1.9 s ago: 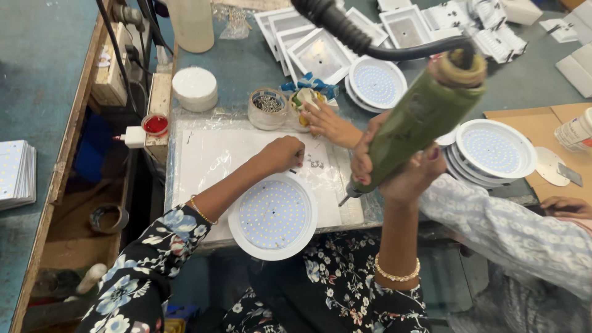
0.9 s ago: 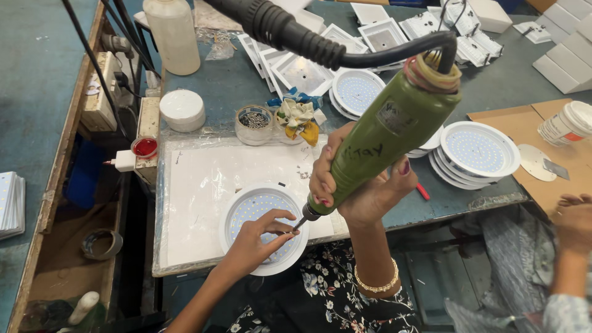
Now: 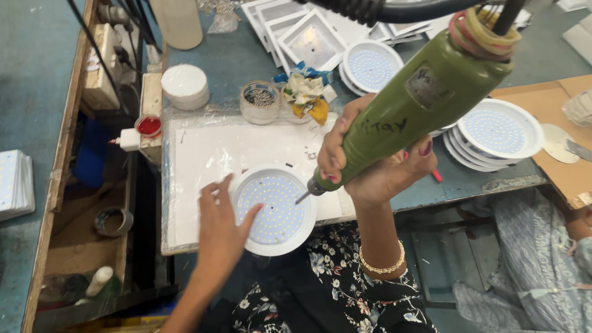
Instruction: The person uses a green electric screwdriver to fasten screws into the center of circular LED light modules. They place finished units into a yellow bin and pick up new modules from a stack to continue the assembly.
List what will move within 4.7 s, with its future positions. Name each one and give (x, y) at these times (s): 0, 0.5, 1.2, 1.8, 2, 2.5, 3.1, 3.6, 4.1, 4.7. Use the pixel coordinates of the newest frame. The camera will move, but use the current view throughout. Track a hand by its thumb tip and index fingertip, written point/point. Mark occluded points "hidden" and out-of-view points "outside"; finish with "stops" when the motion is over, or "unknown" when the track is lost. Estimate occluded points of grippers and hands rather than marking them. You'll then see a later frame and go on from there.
green electric screwdriver: (412, 104) (413, 108) (398, 118) (381, 122) (379, 121) (378, 152) (378, 142) (379, 135) (381, 143) (373, 142)
round white LED light module: (273, 210) (259, 209) (276, 197) (275, 200) (276, 200) stops
left hand: (260, 207)/(234, 178) (259, 171)/(265, 161) (299, 174)/(303, 166) stops
right hand: (441, 142)/(349, 132) (444, 144)/(355, 131) (416, 143)/(350, 136) (419, 142)/(347, 136) (416, 142)/(347, 139) (400, 189)/(342, 153) (383, 167)/(342, 148) (400, 166)/(343, 143) (407, 178)/(343, 146) (382, 167)/(336, 146)

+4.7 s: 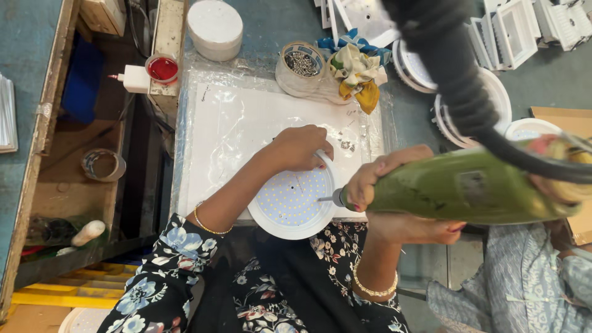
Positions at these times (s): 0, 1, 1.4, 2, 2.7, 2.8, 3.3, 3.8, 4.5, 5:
green electric screwdriver: (453, 187) (460, 180) (459, 185) (494, 154) (551, 174) (571, 184) (574, 193) (550, 181) (540, 180) (541, 190)
left hand: (321, 171)/(327, 159) (322, 170)/(328, 157) (323, 169)/(328, 156) (325, 167)/(336, 156) (311, 145)/(313, 140) (307, 132)/(307, 128) (329, 134)/(328, 131) (337, 135)/(339, 131) (358, 141)/(356, 136) (359, 140)/(354, 134)
right hand: (470, 232)/(393, 168) (472, 227)/(402, 170) (483, 235)/(400, 171) (578, 211)/(437, 157) outside/(484, 181) outside/(490, 184) outside/(476, 189) outside/(469, 185) outside/(461, 181) outside/(470, 182)

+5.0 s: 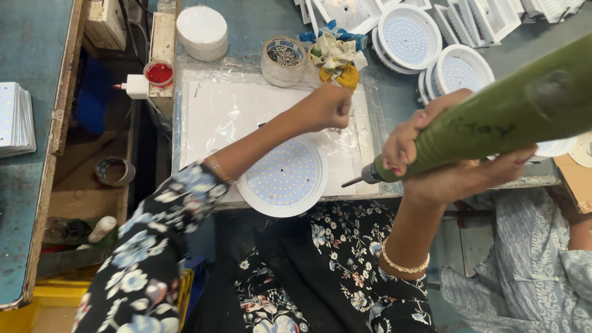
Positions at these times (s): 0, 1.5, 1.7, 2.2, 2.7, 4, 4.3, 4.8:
green electric screwdriver: (490, 120) (464, 111) (461, 109) (453, 112) (440, 137) (439, 135) (434, 135) (435, 118)
left hand: (344, 120)/(339, 114) (307, 190)/(308, 169) (311, 188)/(310, 170) (306, 183)/(312, 164) (258, 159)/(238, 149) (255, 153)/(246, 154) stops
right hand: (542, 158)/(432, 127) (542, 155)/(409, 125) (537, 148)/(407, 122) (506, 154)/(398, 131) (457, 171)/(383, 135) (468, 166)/(396, 134) (461, 170)/(384, 134) (487, 148)/(391, 129)

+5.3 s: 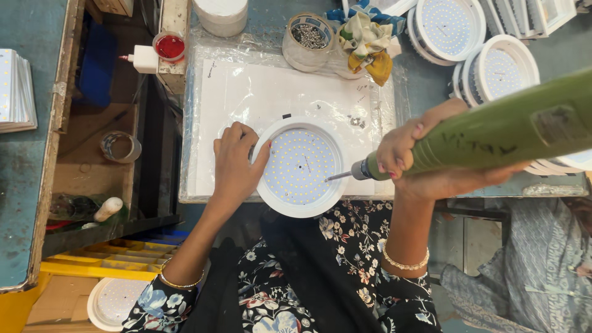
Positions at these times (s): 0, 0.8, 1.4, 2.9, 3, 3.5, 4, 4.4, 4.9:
green electric screwdriver: (486, 132) (500, 143) (521, 153) (532, 162) (532, 161) (528, 164) (492, 167) (487, 164) (486, 177)
left hand: (270, 147)/(259, 146) (270, 148)/(258, 133) (326, 190)/(325, 183) (318, 191)/(316, 168) (319, 191)/(318, 168) (327, 194)/(326, 166) (313, 185)/(335, 164) (311, 184)/(333, 164) (279, 146)/(275, 120)
right hand: (544, 170)/(432, 139) (590, 196)/(449, 147) outside/(468, 146) outside/(491, 153) outside/(489, 152) outside/(490, 151) (510, 216)/(418, 151) (507, 216)/(415, 152) (498, 224)/(414, 158)

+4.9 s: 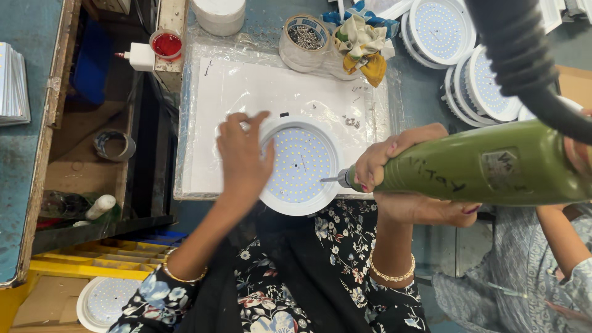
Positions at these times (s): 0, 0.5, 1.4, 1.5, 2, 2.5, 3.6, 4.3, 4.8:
green electric screwdriver: (472, 166) (468, 172) (493, 19) (474, 18) (534, 61) (469, 43) (493, 23) (536, 47) (444, 46)
left hand: (274, 143)/(270, 117) (270, 136)/(269, 120) (270, 113)/(274, 104) (295, 107)/(299, 100) (343, 119)/(342, 114) (352, 112)/(352, 105) (345, 99)/(346, 94) (307, 142)/(309, 135) (305, 170)/(311, 161)
right hand: (483, 210)/(404, 151) (484, 222)/(401, 157) (514, 61)/(434, 40) (496, 53)/(420, 36) (553, 95)/(469, 65) (472, 90)/(442, 87) (495, 83)/(448, 60) (555, 118)/(461, 99) (454, 122)/(415, 96)

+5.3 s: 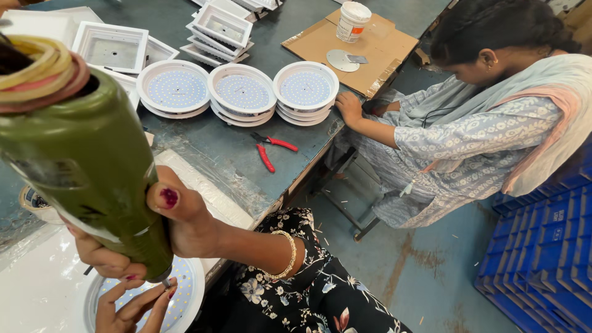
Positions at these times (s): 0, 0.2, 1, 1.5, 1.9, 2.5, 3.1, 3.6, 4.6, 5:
green electric screwdriver: (88, 171) (85, 178) (141, 153) (133, 170) (117, 174) (109, 170) (109, 185) (85, 203) (45, 225) (47, 250)
left hand: (166, 298)/(159, 286) (171, 301)/(153, 288) (168, 296)/(136, 278) (144, 297)/(84, 278) (119, 318)/(106, 329) (115, 315)/(111, 325) (113, 313)/(107, 322) (109, 312)/(106, 323) (102, 309)/(109, 324) (103, 307)/(108, 325)
right hand: (159, 203)/(143, 197) (153, 202)/(146, 201) (185, 184)/(115, 222) (172, 199)/(114, 213) (142, 192)/(107, 208) (138, 187)/(102, 207) (135, 200)/(102, 219) (122, 218)/(64, 244) (80, 239)/(43, 265) (77, 277)/(38, 288)

